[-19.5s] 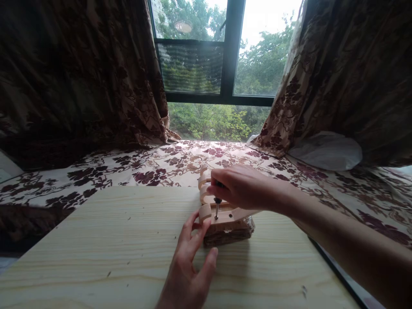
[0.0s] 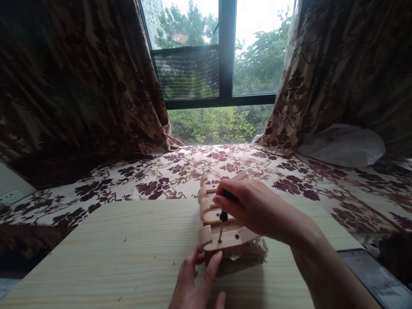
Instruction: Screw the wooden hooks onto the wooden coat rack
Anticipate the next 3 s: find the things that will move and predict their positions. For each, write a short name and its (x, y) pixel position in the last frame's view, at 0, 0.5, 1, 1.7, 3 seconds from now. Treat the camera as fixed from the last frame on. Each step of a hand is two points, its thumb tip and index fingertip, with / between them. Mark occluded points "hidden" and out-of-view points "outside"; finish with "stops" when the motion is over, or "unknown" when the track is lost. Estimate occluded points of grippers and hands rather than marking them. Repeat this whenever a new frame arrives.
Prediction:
right hand: (217, 199)/(224, 206) (214, 209)/(224, 216) (214, 209)/(224, 213) (214, 202)/(225, 206) (213, 220)/(224, 226)

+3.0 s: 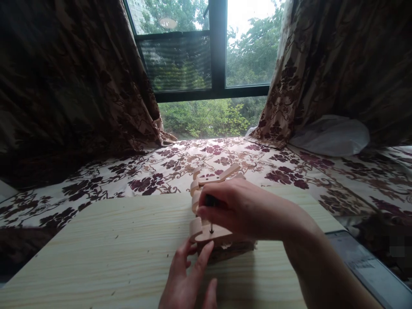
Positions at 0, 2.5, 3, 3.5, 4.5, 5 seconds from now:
right hand: (202, 212)/(213, 218) (209, 214)/(214, 219) (203, 208)/(212, 214) (205, 206)/(211, 209) (208, 201)/(213, 203) (204, 207)/(212, 209)

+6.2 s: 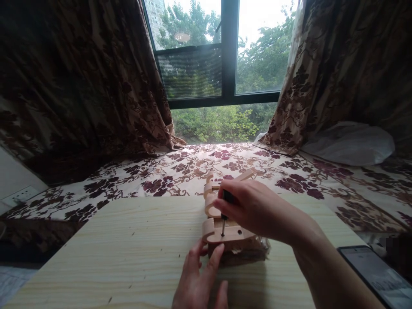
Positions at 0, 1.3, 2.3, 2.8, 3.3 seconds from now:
black-handled screwdriver: (225, 212) (220, 221) (226, 218) (228, 216) (229, 215)
left hand: (211, 278)/(220, 247) (219, 282)/(225, 248) (219, 279)/(224, 247) (220, 281)/(224, 248) (220, 282)/(225, 250)
right hand: (217, 203)/(227, 208) (224, 225)/(233, 233) (223, 218)/(231, 218) (222, 208)/(231, 211) (221, 202)/(233, 206)

